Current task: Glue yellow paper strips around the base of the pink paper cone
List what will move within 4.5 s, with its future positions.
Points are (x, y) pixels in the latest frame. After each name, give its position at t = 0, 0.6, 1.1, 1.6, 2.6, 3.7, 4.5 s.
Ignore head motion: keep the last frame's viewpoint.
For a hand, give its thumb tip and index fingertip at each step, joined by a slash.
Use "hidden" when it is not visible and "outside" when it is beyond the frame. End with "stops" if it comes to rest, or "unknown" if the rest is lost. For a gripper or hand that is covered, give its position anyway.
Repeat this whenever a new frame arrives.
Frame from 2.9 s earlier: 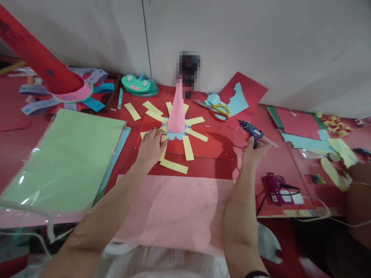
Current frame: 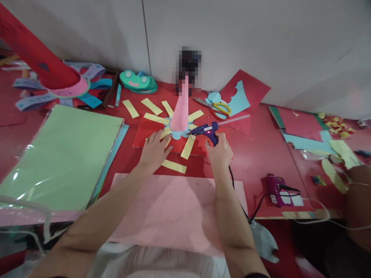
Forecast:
blue hot glue gun: (207, 130) (208, 129) (212, 131) (212, 131) (242, 132) (243, 140) (243, 140)
left hand: (170, 145)/(170, 136) (170, 145)/(169, 135) (170, 145)/(169, 136) (169, 145)/(170, 135) (171, 143)/(167, 129) (179, 159)/(180, 159) (184, 157)/(187, 160)
right hand: (207, 141)/(212, 136) (210, 140)/(213, 134) (208, 139)/(217, 135) (208, 139)/(217, 134) (247, 139)/(241, 143) (192, 144)/(193, 149) (189, 142)/(193, 142)

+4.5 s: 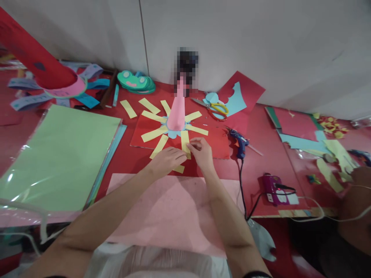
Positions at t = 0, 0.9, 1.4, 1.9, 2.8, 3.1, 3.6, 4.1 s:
left hand: (181, 157)/(184, 160) (184, 157)/(188, 152) (182, 155)/(184, 143) (183, 155)/(184, 143) (184, 158)/(186, 148) (184, 158)/(186, 148) (184, 158)/(186, 149) (159, 137)/(159, 137)
right hand: (186, 142)/(191, 142) (188, 139)/(189, 137) (189, 141)/(190, 139) (190, 139)/(188, 135) (192, 145)/(179, 133) (192, 144)/(180, 132) (191, 145)/(182, 132) (198, 145)/(184, 129)

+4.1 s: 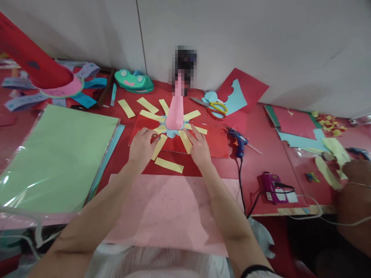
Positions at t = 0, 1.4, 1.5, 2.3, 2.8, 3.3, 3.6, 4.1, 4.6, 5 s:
yellow paper strip: (169, 165) (173, 168) (178, 154) (172, 147) (173, 143) (168, 142) stops
left hand: (157, 137)/(158, 137) (168, 165)/(171, 167) (173, 156)/(175, 153) (174, 146)/(173, 136) (169, 143)/(169, 140) (165, 141)/(164, 141) (167, 143)/(165, 143) (165, 143)/(165, 142) (169, 147)/(166, 136) (167, 151)/(169, 136)
right hand: (197, 145)/(183, 129) (193, 141)/(183, 137) (192, 139)/(184, 135) (180, 139)/(180, 144) (185, 130)/(182, 139) (184, 134)/(182, 135) (181, 136)/(179, 135) (176, 141)/(173, 138) (180, 139)/(177, 138) (180, 142)/(173, 139)

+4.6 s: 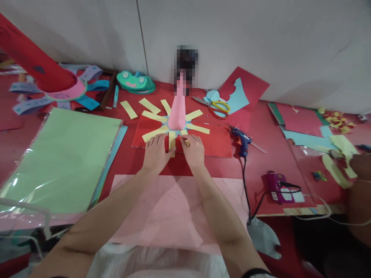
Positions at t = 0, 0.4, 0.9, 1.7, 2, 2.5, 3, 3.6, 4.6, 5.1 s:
right hand: (183, 139)/(179, 138) (182, 141)/(176, 139) (182, 142)/(176, 139) (182, 143)/(175, 141) (182, 143)/(176, 141) (181, 142)/(173, 136) (179, 143)/(173, 139) (183, 143)/(175, 136) (181, 142)/(171, 136) (186, 143)/(176, 134)

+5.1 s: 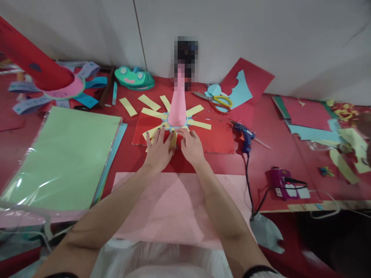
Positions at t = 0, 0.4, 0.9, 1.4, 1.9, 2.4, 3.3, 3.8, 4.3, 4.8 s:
right hand: (186, 140)/(176, 130) (185, 140)/(175, 131) (185, 139)/(175, 131) (180, 139)/(173, 133) (180, 142)/(174, 131) (181, 141)/(175, 131) (190, 138)/(184, 130) (189, 138)/(183, 131) (183, 139)/(176, 130) (181, 140)/(175, 132)

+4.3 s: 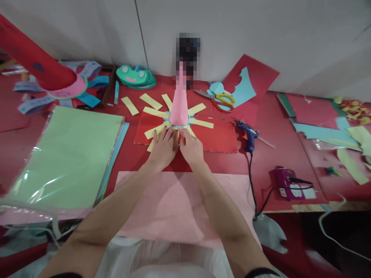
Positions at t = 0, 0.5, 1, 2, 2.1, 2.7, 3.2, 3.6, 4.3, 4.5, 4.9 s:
left hand: (175, 144)/(176, 132) (174, 144)/(177, 133) (174, 142)/(175, 130) (173, 146)/(177, 129) (173, 146)/(177, 130) (174, 146)/(173, 130) (172, 144)/(175, 131) (170, 144)/(176, 131) (181, 143)/(183, 131) (182, 144)/(185, 132) (184, 145)/(185, 132)
right hand: (184, 138)/(177, 129) (183, 139)/(177, 131) (184, 139)/(177, 132) (178, 144)/(169, 129) (178, 144)/(168, 129) (181, 142)/(174, 130) (200, 134)/(199, 124) (193, 137)/(192, 129) (192, 138)/(187, 126) (193, 143)/(186, 128) (193, 144)/(185, 127)

